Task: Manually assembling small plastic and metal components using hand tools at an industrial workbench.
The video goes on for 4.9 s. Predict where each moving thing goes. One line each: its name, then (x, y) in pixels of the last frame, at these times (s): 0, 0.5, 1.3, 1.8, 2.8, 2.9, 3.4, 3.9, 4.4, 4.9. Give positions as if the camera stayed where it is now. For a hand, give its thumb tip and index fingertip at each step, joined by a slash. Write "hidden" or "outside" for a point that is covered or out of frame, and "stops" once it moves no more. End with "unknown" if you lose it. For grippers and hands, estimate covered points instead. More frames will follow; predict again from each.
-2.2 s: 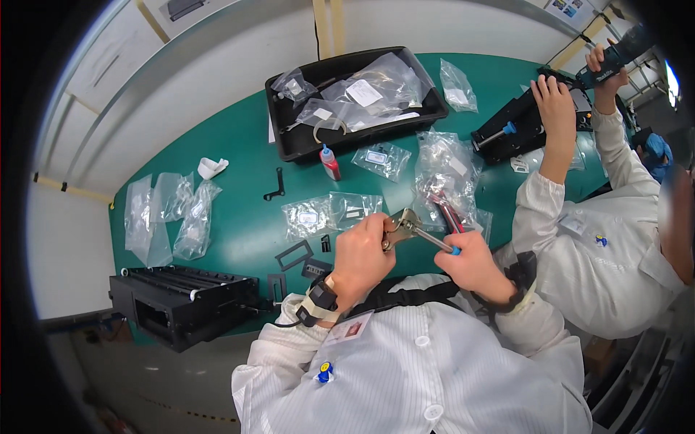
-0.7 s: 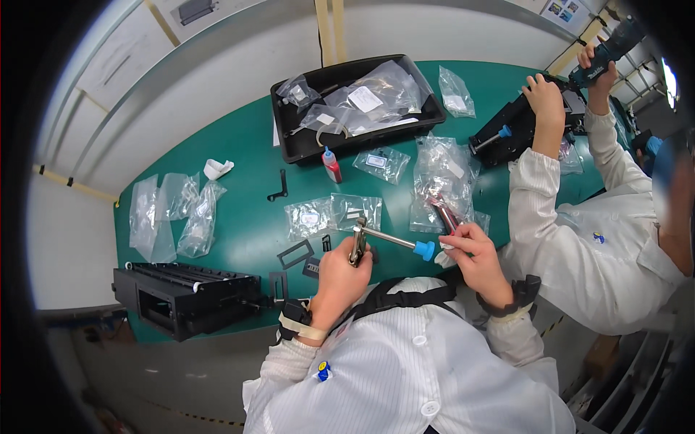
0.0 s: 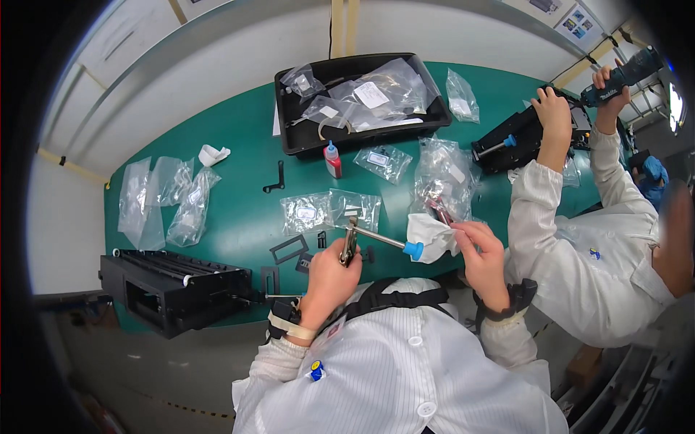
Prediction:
metal locking pliers: (349, 244) (354, 244) (362, 238) (357, 237) (370, 240) (369, 240) (371, 241) (362, 246) (357, 242) (363, 243)
metal rod with blue knob: (387, 241) (393, 240) (374, 238) (372, 238) (403, 237) (403, 237) (405, 239) (399, 246) stops
white wiping cloth: (432, 235) (444, 240) (393, 241) (382, 255) (417, 255) (417, 255) (420, 255) (420, 262) stops
left hand: (357, 255)/(353, 251) (360, 256)/(355, 251) (365, 253)/(361, 248) (367, 253)/(364, 249) (375, 257)/(369, 249) (374, 258)/(370, 249) (377, 256)/(372, 249) (371, 261)/(369, 253) (369, 253)/(363, 251) (373, 257)/(369, 256)
right hand: (459, 233)/(456, 225) (483, 224)/(471, 221) (393, 272)/(396, 235) (381, 268)/(377, 249) (408, 254)/(422, 254) (408, 254)/(422, 255) (409, 255)/(424, 257) (411, 262)/(423, 262) (418, 263)/(429, 266) (412, 265)/(421, 267)

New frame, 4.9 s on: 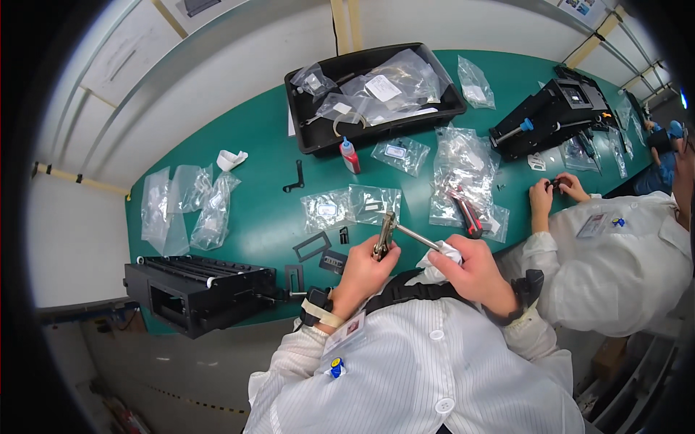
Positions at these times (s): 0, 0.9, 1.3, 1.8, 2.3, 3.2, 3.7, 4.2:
metal locking pliers: (384, 238) (388, 240) (387, 239) (393, 234) (406, 237) (414, 236) (426, 238) (434, 245)
metal rod with blue knob: (422, 240) (424, 239) (423, 236) (428, 225) (442, 234) (450, 232) (460, 238) (467, 249)
white wiping cloth: (444, 256) (444, 254) (445, 249) (448, 232) (458, 265) (465, 242) (470, 245) (476, 258)
left hand: (396, 251)/(391, 250) (399, 255)/(392, 247) (400, 252)/(390, 250) (401, 247)/(392, 245) (406, 250)/(398, 246) (410, 252)/(401, 244) (416, 260)/(407, 251) (421, 264)/(412, 257)
right hand: (433, 257)/(443, 259) (432, 254)/(443, 257) (433, 254)/(448, 255) (444, 230)/(455, 230) (452, 254)/(458, 256) (455, 238)/(468, 241) (457, 247)/(475, 250) (465, 275)/(476, 276)

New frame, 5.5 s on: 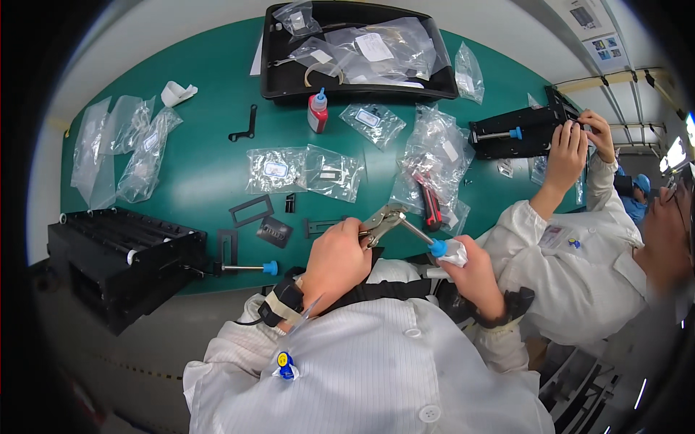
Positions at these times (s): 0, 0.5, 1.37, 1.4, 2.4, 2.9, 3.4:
metal locking pliers: (379, 225) (377, 224) (392, 229) (394, 229) (350, 227) (338, 223) (347, 223)
metal rod with blue knob: (424, 237) (418, 234) (428, 238) (430, 238) (390, 232) (374, 224) (384, 227)
white wiping cloth: (455, 254) (428, 246) (434, 250) (436, 250) (408, 243) hidden hidden
left hand: (363, 246)/(358, 228) (364, 243)/(357, 230) (372, 248)/(365, 235) (373, 248)/(366, 236) (351, 239)/(345, 229) stops
right hand: (439, 262)/(448, 247) (408, 238)/(432, 238) (417, 236)/(434, 244) (417, 235)/(434, 243) (395, 238)/(414, 243) (383, 237)/(403, 242) (380, 240)/(407, 249)

